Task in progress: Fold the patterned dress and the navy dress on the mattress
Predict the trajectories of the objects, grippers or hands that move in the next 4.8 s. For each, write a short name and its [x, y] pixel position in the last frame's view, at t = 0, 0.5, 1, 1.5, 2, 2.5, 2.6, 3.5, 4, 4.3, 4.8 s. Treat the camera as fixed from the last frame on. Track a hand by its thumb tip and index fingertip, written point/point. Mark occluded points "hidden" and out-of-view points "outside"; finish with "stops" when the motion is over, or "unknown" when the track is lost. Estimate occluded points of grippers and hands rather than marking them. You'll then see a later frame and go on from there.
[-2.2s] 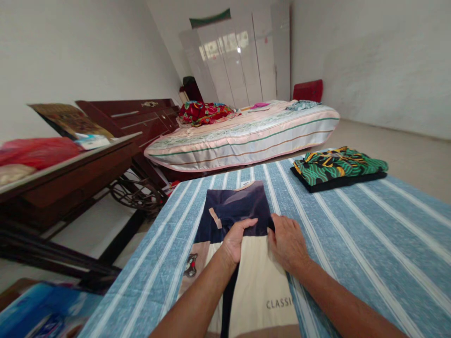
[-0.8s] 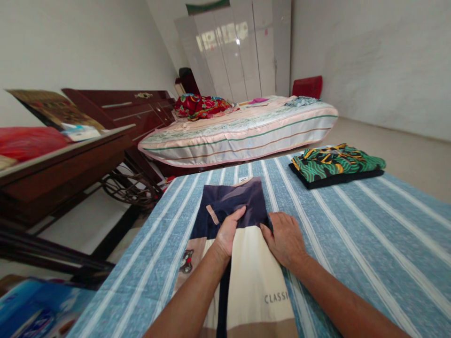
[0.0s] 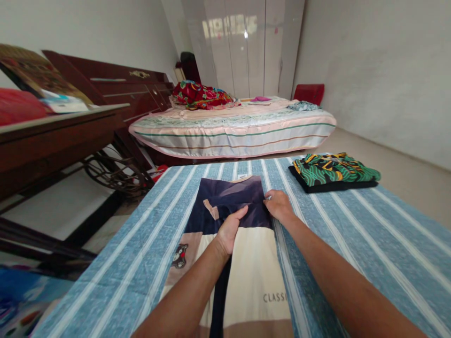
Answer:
left hand: [249, 209]/[263, 215] [249, 207]/[264, 214] [252, 208]/[265, 216] [256, 208]/[264, 214] [253, 205]/[259, 206] [239, 198]/[233, 197] [228, 190]/[225, 192] unknown
right hand: [266, 202]/[263, 199] [272, 205]/[267, 202] [273, 234]/[261, 220] [271, 239]/[259, 221] [268, 240]/[256, 223] [266, 241]/[253, 226] [265, 241]/[253, 226] [264, 242]/[251, 227] stops

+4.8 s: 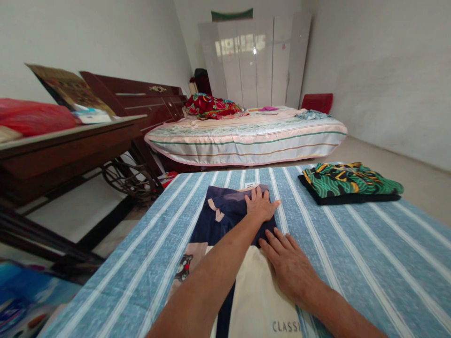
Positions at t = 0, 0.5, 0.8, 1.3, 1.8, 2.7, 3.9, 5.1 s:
navy, cream and tan dress: [243, 268] [242, 271] [241, 273] [240, 294] [235, 316] [233, 311] [234, 302] [233, 302]
left hand: [281, 199]/[267, 191] [273, 200]/[266, 192] [262, 203]/[256, 193] [267, 219]/[265, 209] [242, 246]/[235, 251] [242, 240]/[241, 224] [231, 226]/[237, 223] [237, 227]/[235, 230]
right hand: [272, 257]/[259, 242] [274, 256]/[262, 239] [275, 258]/[261, 241] [278, 257]/[268, 237] [275, 250]/[267, 231] [246, 258]/[254, 233] [241, 262]/[250, 235] [243, 260]/[250, 235]

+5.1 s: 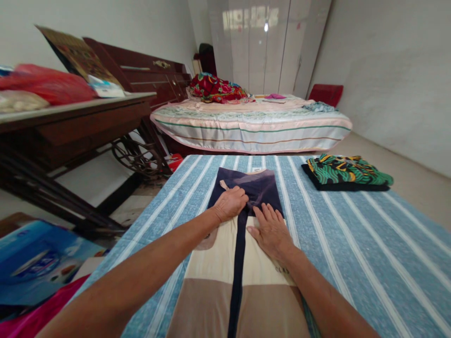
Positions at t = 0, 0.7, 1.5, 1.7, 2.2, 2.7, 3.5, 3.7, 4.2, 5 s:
left hand: [245, 201]/[243, 204] [247, 205]/[249, 204] [250, 212]/[252, 213] [249, 217]/[251, 216] [245, 222]/[250, 222] [248, 201]/[240, 188] [262, 201]/[256, 189] [262, 200]/[256, 189] [257, 200]/[250, 187] [262, 204]/[258, 193]
right hand: [250, 226]/[256, 208] [250, 228]/[252, 211] [252, 228]/[253, 215] [255, 226]/[256, 212] [251, 229]/[253, 211] [252, 229]/[253, 213] [252, 228]/[253, 212] [254, 228]/[251, 215] [255, 228]/[252, 215] [264, 218]/[259, 206]

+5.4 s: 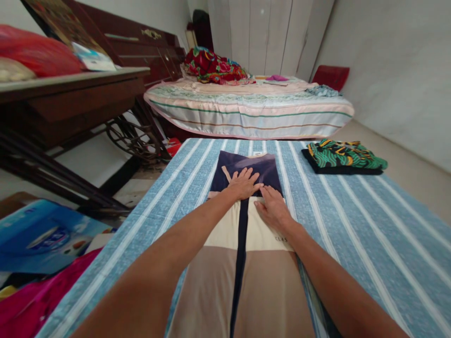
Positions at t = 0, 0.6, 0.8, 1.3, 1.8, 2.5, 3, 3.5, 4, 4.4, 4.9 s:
navy, cream and tan dress: [242, 244] [243, 255] [241, 260] [242, 269] [242, 271] [243, 268] stops
left hand: [262, 183]/[258, 174] [264, 182]/[258, 174] [254, 194]/[249, 193] [251, 230]/[248, 237] [250, 230]/[247, 236] [248, 249]/[247, 248] [247, 247]/[244, 240] [248, 247]/[246, 237] [246, 262]/[244, 248] [246, 269]/[244, 253] unknown
right hand: [258, 202]/[259, 187] [250, 223]/[257, 201] [251, 221]/[256, 202] [254, 218]/[256, 203] [251, 221]/[256, 202] [251, 223]/[257, 202] [249, 223]/[256, 202] [246, 231]/[252, 210] [247, 240]/[254, 219] [248, 253]/[255, 228] [248, 271]/[255, 241]

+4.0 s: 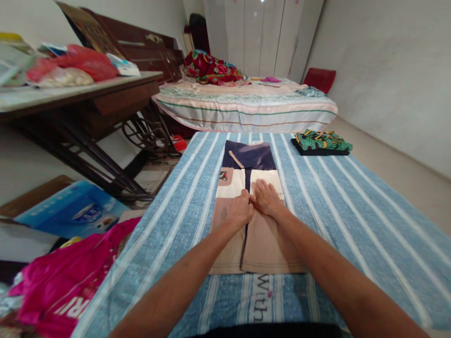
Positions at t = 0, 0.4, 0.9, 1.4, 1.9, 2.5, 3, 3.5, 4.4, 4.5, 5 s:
right hand: [249, 195]/[253, 184] [250, 202]/[254, 189] [250, 210]/[255, 195] [248, 225]/[252, 206] [246, 249]/[249, 224] [243, 278]/[243, 240] [262, 259]/[254, 256] [252, 275]/[247, 266] [279, 278]/[265, 267] [278, 276]/[265, 265] [291, 271]/[272, 258]

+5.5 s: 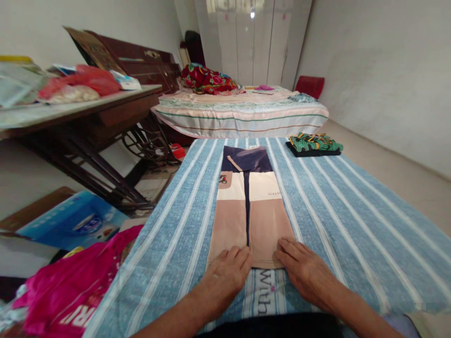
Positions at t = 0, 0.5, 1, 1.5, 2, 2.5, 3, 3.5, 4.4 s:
navy, cream and tan dress: [249, 208] [248, 206] [249, 207] [248, 207] [248, 181] [247, 202] [245, 191] [244, 189] [244, 184]
left hand: [236, 278]/[254, 260] [236, 262]/[250, 257] [239, 262]/[251, 258] [238, 262]/[249, 255] [232, 218]/[238, 219] [229, 219]/[233, 229] [233, 164]/[233, 163] [233, 163]/[233, 163] [222, 161]/[219, 162]
right hand: [293, 266]/[275, 256] [285, 263]/[270, 250] [290, 256]/[275, 246] [296, 252]/[280, 245] [304, 210]/[286, 208] [292, 222]/[303, 234] [256, 161]/[261, 161] [259, 161]/[264, 162] [263, 158]/[266, 161]

